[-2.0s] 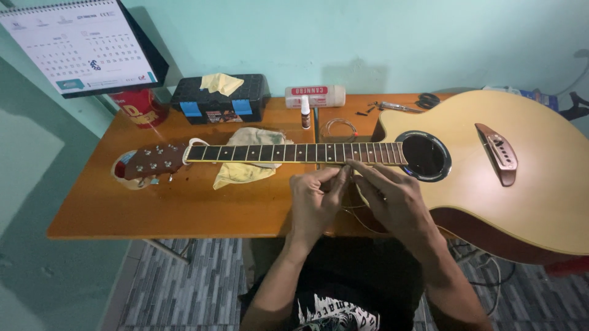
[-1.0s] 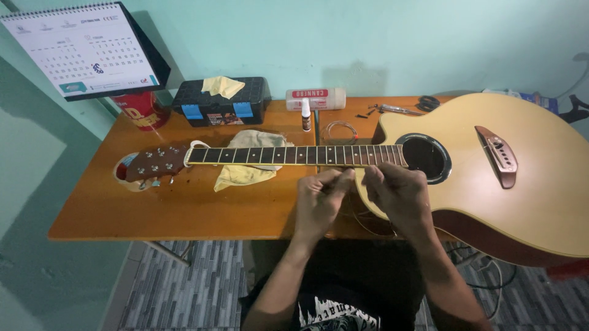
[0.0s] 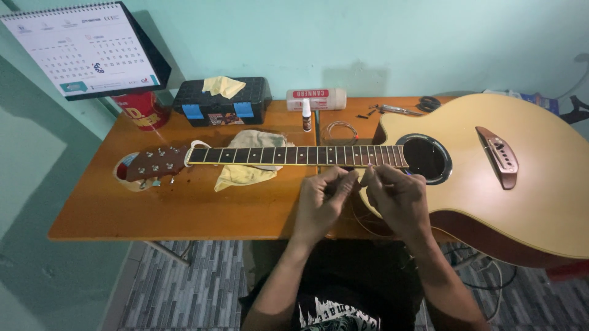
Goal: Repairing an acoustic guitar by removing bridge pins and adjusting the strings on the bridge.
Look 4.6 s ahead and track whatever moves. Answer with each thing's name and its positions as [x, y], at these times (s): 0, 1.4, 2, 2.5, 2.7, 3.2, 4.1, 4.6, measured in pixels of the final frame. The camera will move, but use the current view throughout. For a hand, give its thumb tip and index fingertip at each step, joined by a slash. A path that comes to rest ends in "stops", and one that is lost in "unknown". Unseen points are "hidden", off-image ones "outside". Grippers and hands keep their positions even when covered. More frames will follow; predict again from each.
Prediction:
thin coiled guitar string with pink tag: [359, 197] [364, 203] [356, 199] [361, 201] [363, 200] [363, 200] [352, 185] [348, 186]
left hand: [356, 180]/[357, 193] [347, 183]/[334, 200] [344, 176]/[346, 178] [347, 173]/[350, 192] [348, 177]/[355, 198] [343, 171]/[350, 188] [322, 161]/[333, 172] [313, 160]/[327, 170]
right hand: [368, 172]/[364, 189] [382, 169]/[374, 176] [369, 174]/[364, 171] [369, 195]/[364, 188] [384, 178]/[371, 182] [367, 179]/[365, 184] [391, 197]/[380, 165] [380, 207]/[372, 203]

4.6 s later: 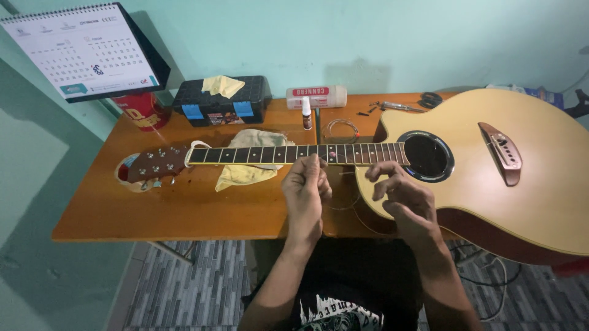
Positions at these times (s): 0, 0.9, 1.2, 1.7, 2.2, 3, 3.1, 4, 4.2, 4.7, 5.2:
thin coiled guitar string with pink tag: [350, 184] [352, 183] [355, 184] [363, 196] [363, 199] [357, 188] [358, 186] [358, 190] [361, 190] [362, 201] [376, 198]
left hand: [314, 158]/[327, 168] [303, 170]/[310, 164] [322, 170]/[333, 168] [375, 207]/[364, 186] [351, 185]/[361, 190] [337, 175]/[348, 176] [334, 172]/[349, 177] [334, 169]/[351, 176] [343, 170]/[359, 180] [364, 204]/[351, 190] [370, 202]/[362, 195]
right hand: [382, 204]/[373, 200] [412, 167]/[409, 157] [378, 188]/[372, 197] [381, 184]/[364, 188] [380, 184]/[375, 183] [390, 169]/[385, 163] [394, 163]/[392, 155] [368, 189]/[360, 200] [371, 181]/[361, 196] [390, 198]/[386, 150] [389, 182]/[384, 170]

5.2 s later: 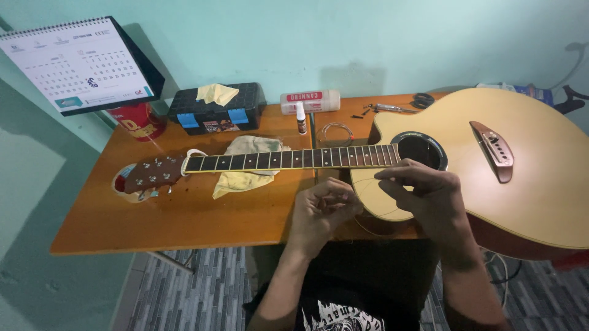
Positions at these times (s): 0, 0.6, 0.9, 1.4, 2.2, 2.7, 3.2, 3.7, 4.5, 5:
thin coiled guitar string with pink tag: [370, 200] [369, 199] [368, 203] [361, 204] [365, 205] [368, 189] [352, 195] [352, 194] [357, 202] [351, 200]
left hand: [365, 204]/[356, 198] [355, 191]/[363, 182] [358, 197]/[359, 188] [349, 185]/[364, 173] [308, 198]/[324, 206] [351, 217]/[367, 201] [351, 187]/[360, 188] [339, 188]/[349, 207] [341, 187]/[350, 186] [341, 185]/[346, 191]
right hand: [382, 185]/[377, 173] [378, 183]/[376, 181] [370, 190]/[373, 190] [367, 201]/[370, 203] [376, 196]/[378, 198] [377, 174]/[383, 189] [346, 197]/[351, 197] [359, 187]/[357, 193] [362, 182]/[351, 168] [348, 192]/[343, 169]

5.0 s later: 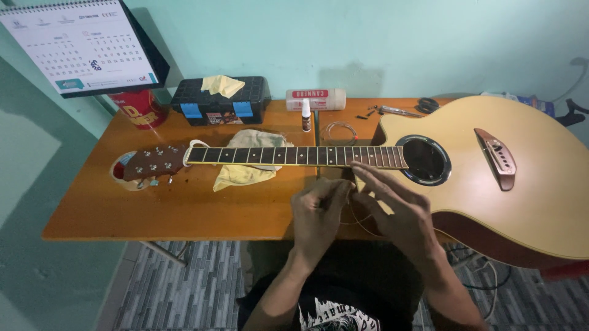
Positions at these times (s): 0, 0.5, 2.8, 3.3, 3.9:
left hand: [348, 184]/[352, 191] [350, 186]/[351, 177] [329, 187]/[333, 214] [333, 189]/[345, 190] [343, 194]/[354, 198]
right hand: [354, 192]/[352, 168] [369, 181]/[357, 163] [427, 182]/[437, 180] [377, 199]/[388, 180] [357, 215]/[360, 207]

